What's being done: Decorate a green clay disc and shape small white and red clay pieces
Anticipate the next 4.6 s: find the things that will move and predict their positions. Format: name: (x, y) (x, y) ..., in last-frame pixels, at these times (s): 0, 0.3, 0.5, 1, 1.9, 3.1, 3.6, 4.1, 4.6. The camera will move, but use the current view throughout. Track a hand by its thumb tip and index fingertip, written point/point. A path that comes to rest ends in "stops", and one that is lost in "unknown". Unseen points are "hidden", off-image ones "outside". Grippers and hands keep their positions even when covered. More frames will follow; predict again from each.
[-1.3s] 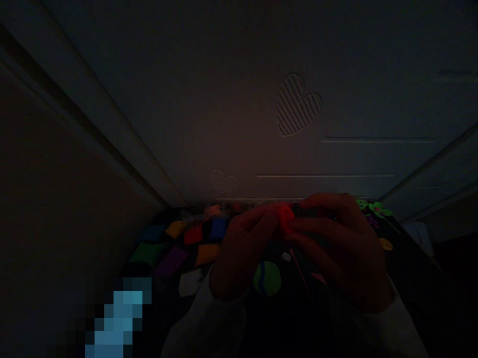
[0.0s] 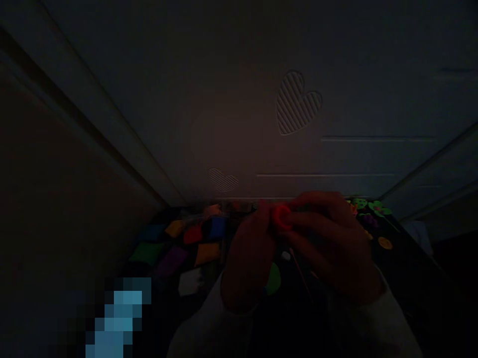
red clay mushroom cap: (282, 217) (281, 215) (282, 216) (293, 212) (292, 252) (292, 251) (305, 220) (286, 233) (265, 206)
white clay mushroom stem: (286, 256) (286, 256) (286, 256) (286, 256) (286, 256) (289, 257) (302, 238) (298, 245) (280, 216)
left hand: (281, 214)/(291, 210) (284, 228)/(286, 207) (283, 229)/(287, 204) (281, 210)/(292, 207) (232, 185)/(247, 196) (240, 193)/(250, 199) (305, 270)/(311, 205) (291, 242)/(300, 216) (260, 206)/(265, 196)
right hand: (286, 227)/(281, 220) (286, 227)/(281, 219) (284, 229)/(282, 222) (294, 227)/(292, 215) (294, 262)/(292, 248) (291, 261)/(292, 233) (312, 252)/(295, 193) (309, 248)/(295, 199) (275, 231)/(278, 210)

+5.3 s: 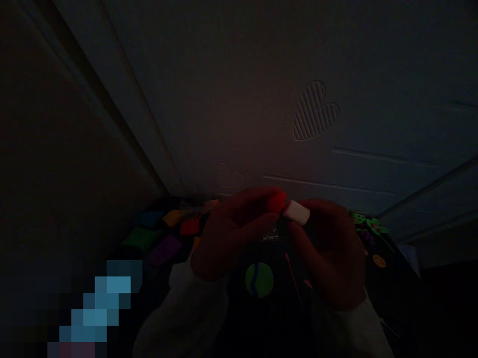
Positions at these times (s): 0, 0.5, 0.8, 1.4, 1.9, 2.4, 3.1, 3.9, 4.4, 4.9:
red clay mushroom cap: (277, 202) (273, 204) (273, 203) (274, 206) (275, 208) (268, 202) (269, 201) (283, 208) (289, 213) (290, 212)
white clay mushroom stem: (297, 212) (309, 211) (308, 211) (311, 214) (319, 210) (299, 222) (275, 251) (283, 250) stops
left hand: (278, 218)/(278, 191) (267, 209)/(271, 187) (269, 210)/(271, 188) (272, 213)/(276, 192) (269, 209)/(276, 193) (271, 210)/(274, 190) (268, 203)/(267, 185) (273, 210)/(277, 198) (278, 213)/(284, 204) (282, 212)/(283, 198)
right hand: (292, 227)/(299, 207) (301, 225)/(308, 197) (300, 226)/(307, 202) (300, 227)/(308, 205) (309, 221)/(317, 197) (295, 226)/(296, 216) (272, 257)/(272, 244) (290, 233)/(295, 199) (289, 229)/(290, 207) (292, 229)/(292, 206)

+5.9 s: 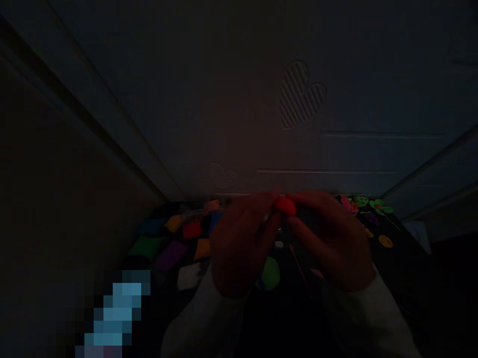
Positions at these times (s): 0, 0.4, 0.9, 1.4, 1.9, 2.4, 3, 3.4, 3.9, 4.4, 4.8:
red clay mushroom cap: (285, 206) (288, 206) (291, 207) (290, 210) (286, 217) (286, 223) (286, 217) (284, 216) (286, 217) (285, 217) (288, 220)
left hand: (275, 210)/(277, 195) (275, 211)/(282, 195) (275, 208)/(281, 188) (288, 211)/(293, 200) (284, 215)/(288, 207) (286, 219)/(292, 215) (287, 224)/(284, 194) (287, 218)/(282, 207) (287, 228)/(277, 188) (287, 228)/(273, 184) (289, 231)/(277, 187)
right hand: (288, 222)/(284, 200) (289, 221)/(287, 203) (297, 213)/(291, 195) (295, 212)/(289, 200) (295, 218)/(282, 210) (293, 220)/(284, 214) (293, 217)/(286, 204) (293, 215)/(286, 202) (296, 215)/(286, 204) (296, 215)/(285, 207) (295, 217)/(287, 208)

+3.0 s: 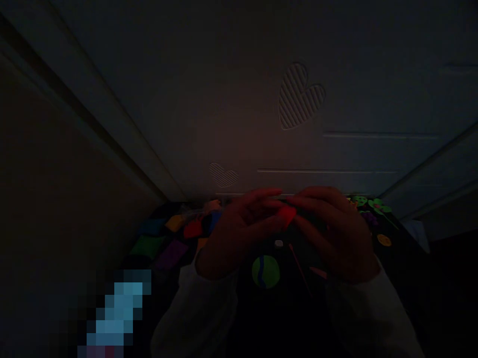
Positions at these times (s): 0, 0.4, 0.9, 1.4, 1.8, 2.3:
left hand: (287, 222)/(284, 193) (287, 217)/(283, 205) (288, 225)/(278, 186) (288, 225)/(274, 183) (290, 229)/(278, 185) (288, 221)/(287, 205)

